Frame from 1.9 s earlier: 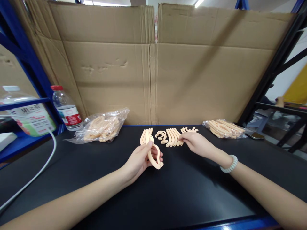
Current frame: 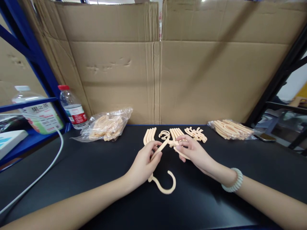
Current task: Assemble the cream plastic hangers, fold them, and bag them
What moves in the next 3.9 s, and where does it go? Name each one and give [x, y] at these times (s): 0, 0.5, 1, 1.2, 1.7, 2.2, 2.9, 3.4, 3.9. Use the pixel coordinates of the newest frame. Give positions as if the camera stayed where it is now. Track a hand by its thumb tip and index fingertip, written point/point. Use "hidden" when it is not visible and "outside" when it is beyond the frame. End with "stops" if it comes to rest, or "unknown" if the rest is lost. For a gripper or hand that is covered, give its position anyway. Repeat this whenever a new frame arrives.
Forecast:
cream hanger half with hook: [154, 171] [152, 175] [151, 179] [152, 179] [147, 172] [160, 166] [159, 162] [163, 161] [169, 159]
cream curved hanger arm: [181, 152] [182, 167] [184, 171] [183, 171] [199, 127] [195, 132] hidden hidden hidden
left hand: [162, 152]/[163, 146] [163, 157]/[165, 159] [161, 161]/[162, 165] [160, 159]/[161, 164] [160, 148]/[158, 157] [157, 142]/[156, 149] [156, 138]/[154, 145] [156, 140]/[152, 133] [167, 161]/[171, 161]
right hand: [174, 146]/[176, 142] [169, 160]/[171, 158] [168, 161]/[175, 168] [169, 159]/[177, 169] [198, 122]/[195, 125] [202, 132]/[193, 133] [172, 175]/[164, 162] [171, 173]/[173, 168] [173, 162]/[177, 163]

